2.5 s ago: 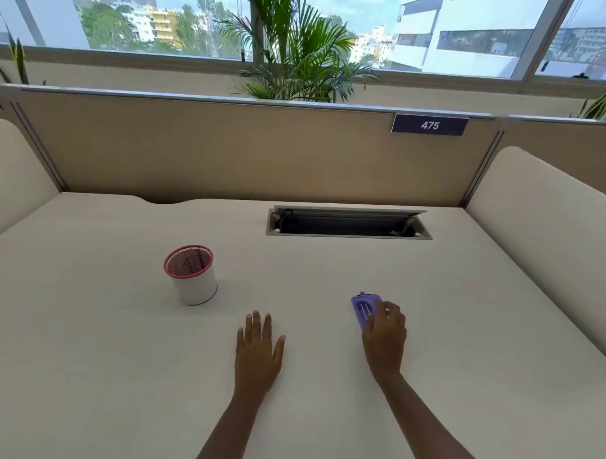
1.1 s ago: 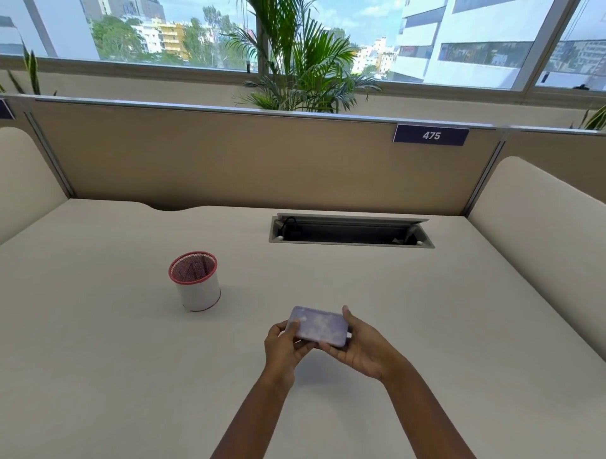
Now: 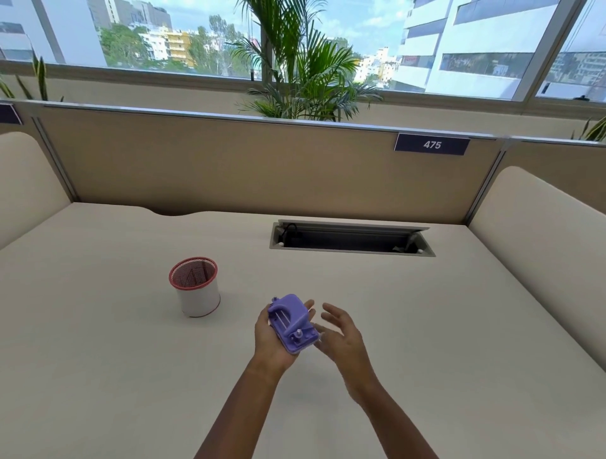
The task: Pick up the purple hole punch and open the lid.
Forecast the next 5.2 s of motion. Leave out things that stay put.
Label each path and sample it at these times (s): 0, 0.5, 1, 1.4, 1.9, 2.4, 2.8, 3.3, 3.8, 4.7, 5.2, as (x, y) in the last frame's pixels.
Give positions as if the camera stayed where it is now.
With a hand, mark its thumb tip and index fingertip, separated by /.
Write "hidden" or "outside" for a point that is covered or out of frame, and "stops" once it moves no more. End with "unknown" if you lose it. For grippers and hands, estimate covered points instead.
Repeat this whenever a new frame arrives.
purple hole punch: (293, 324) (294, 322) (307, 339) (311, 345) (306, 342) (311, 335) (330, 310) (329, 310) (318, 319) (324, 311) (342, 307)
left hand: (278, 301)/(301, 297) (277, 301)/(303, 296) (296, 312)/(322, 324) (302, 314)/(326, 326) (296, 313)/(318, 313) (298, 308)/(324, 310) (319, 316)/(332, 306) (318, 319)/(327, 309) (305, 314)/(321, 308) (306, 304)/(318, 300) (308, 323)/(320, 300)
right hand: (315, 332)/(318, 306) (315, 331)/(301, 329) (321, 298)/(309, 309) (324, 308)/(308, 317) (302, 317)/(300, 325) (312, 311)/(311, 322) (337, 289)/(334, 302) (334, 290)/(332, 302) (325, 296)/(320, 306) (334, 302)/(319, 302) (345, 315)/(336, 305)

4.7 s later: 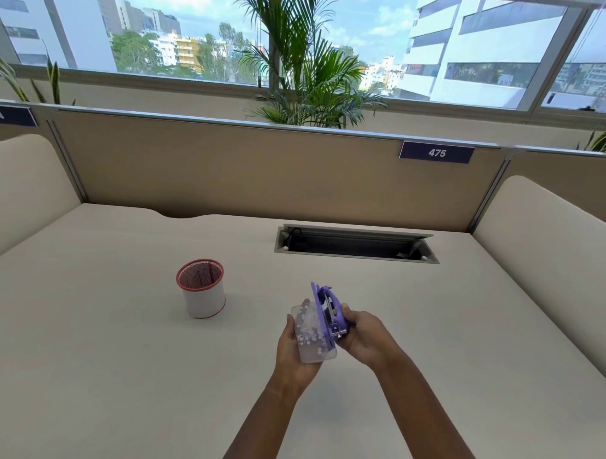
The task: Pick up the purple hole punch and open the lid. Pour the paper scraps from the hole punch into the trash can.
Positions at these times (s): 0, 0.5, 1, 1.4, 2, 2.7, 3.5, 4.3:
purple hole punch: (329, 314) (347, 311) (345, 315) (365, 335) (368, 341) stops
clear plastic hole punch lid: (312, 333) (318, 334) (312, 334) (301, 334) (300, 334) (295, 316) (265, 290) (214, 268)
left hand: (311, 307)/(323, 303) (314, 325)/(325, 304) (298, 309)/(317, 307) (284, 316)/(308, 308) (284, 315)/(309, 312) (277, 305)/(302, 296) (212, 284)/(197, 268) (213, 282)/(182, 269)
right hand: (339, 306)/(324, 305) (349, 319)/(341, 309) (356, 306)/(341, 306) (377, 321)/(368, 324) (381, 326)/(375, 333) (288, 325)/(311, 309) (263, 303)/(281, 288) (216, 282)/(231, 260)

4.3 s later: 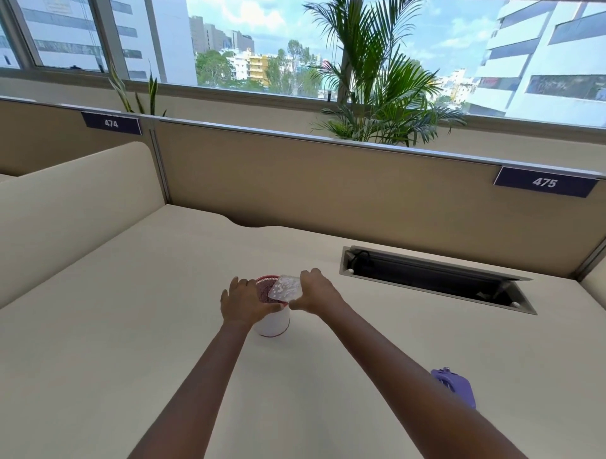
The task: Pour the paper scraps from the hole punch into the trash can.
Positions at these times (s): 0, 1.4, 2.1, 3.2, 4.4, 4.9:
clear plastic hole punch lid: (287, 289) (271, 288) (273, 290) (282, 285) (292, 288) (296, 286)
left hand: (283, 303)/(253, 284) (284, 303)/(253, 282) (283, 302)/(253, 283) (282, 302)/(252, 283) (283, 303)/(252, 282) (265, 282)/(260, 273)
right hand: (289, 305)/(303, 282) (291, 289)/(272, 268) (298, 290)/(274, 270) (309, 294)/(282, 271) (303, 318)/(304, 283) (301, 318)/(308, 283)

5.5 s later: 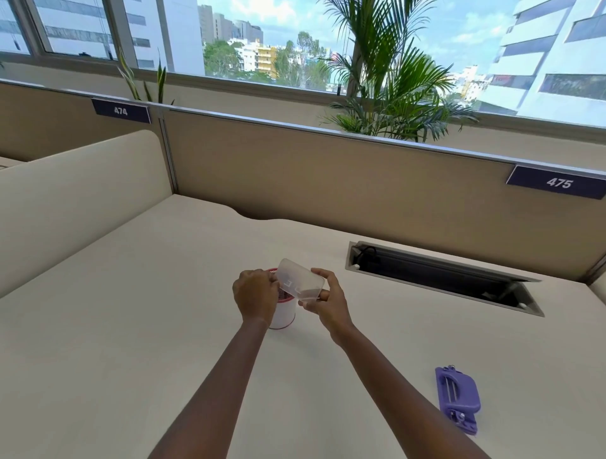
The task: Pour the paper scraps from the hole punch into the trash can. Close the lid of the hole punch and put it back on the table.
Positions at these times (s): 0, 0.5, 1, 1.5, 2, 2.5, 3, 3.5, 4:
purple hole punch: (458, 398) (458, 398) (458, 398) (458, 398) (458, 398) (438, 389) (379, 375) stops
clear plastic hole punch lid: (301, 280) (303, 279) (320, 281) (336, 317) (344, 344) (350, 358) hidden hidden hidden
left hand: (270, 276)/(268, 275) (275, 273)/(268, 274) (262, 277)/(264, 273) (310, 301)/(338, 302) (326, 321)/(354, 323) (334, 334)/(360, 336) (352, 346)/(381, 357) (352, 348)/(379, 357) (349, 353)/(377, 361)
right hand: (303, 310)/(311, 274) (304, 305)/(313, 272) (318, 307)/(333, 277) (332, 341)/(350, 316) (451, 375)/(464, 367) (440, 381)/(440, 377) (381, 361)/(380, 352) (377, 362)/(378, 354) (376, 363)/(378, 355)

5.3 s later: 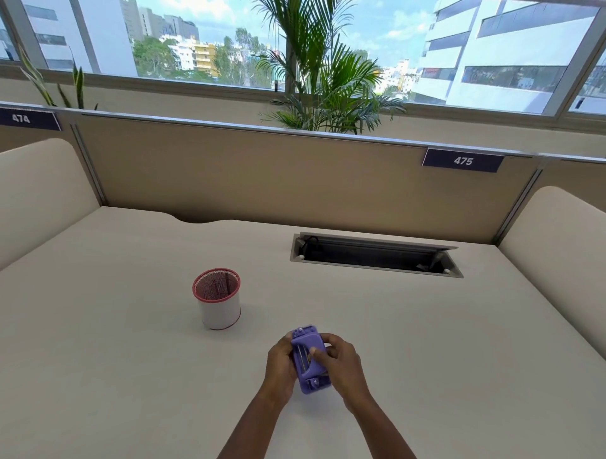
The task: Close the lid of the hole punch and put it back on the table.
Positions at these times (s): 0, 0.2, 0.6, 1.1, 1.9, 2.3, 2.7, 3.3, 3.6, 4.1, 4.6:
purple hole punch: (311, 360) (309, 355) (303, 349) (315, 339) (325, 340) (321, 350) (319, 352) (318, 354) (320, 355) (334, 343) (336, 341)
left hand: (293, 336)/(308, 334) (294, 333)/(305, 335) (288, 326)/(298, 328) (304, 340)/(317, 341) (313, 347)/(322, 341) (297, 327)/(321, 326) (292, 323)/(322, 321) (290, 322)/(319, 318) (292, 322)/(319, 324) (322, 343)/(336, 338) (324, 355)/(335, 352)
right hand: (312, 348)/(311, 336) (321, 339)/(311, 342) (321, 369)/(311, 366) (330, 366)/(321, 358) (343, 344)/(330, 333) (325, 339)/(327, 350) (324, 342)/(323, 350) (323, 339)/(320, 350) (324, 341)/(325, 355) (339, 334)/(334, 344) (341, 335)/(336, 338)

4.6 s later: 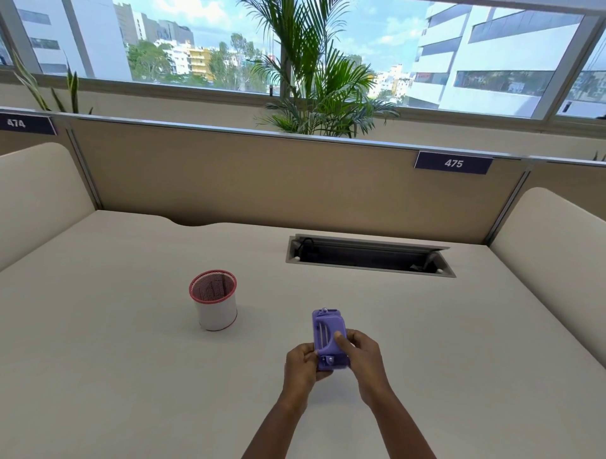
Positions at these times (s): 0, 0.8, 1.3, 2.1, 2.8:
purple hole punch: (330, 339) (319, 336) (334, 355) (379, 345) (395, 353)
left hand: (319, 354)/(330, 351) (311, 349)/(319, 345) (318, 367)/(330, 361) (296, 356)/(307, 347) (292, 347)/(297, 330)
right hand: (336, 334)/(331, 336) (339, 347)/(328, 336) (346, 324)/(342, 326) (386, 349)/(384, 360) (410, 353)/(405, 354)

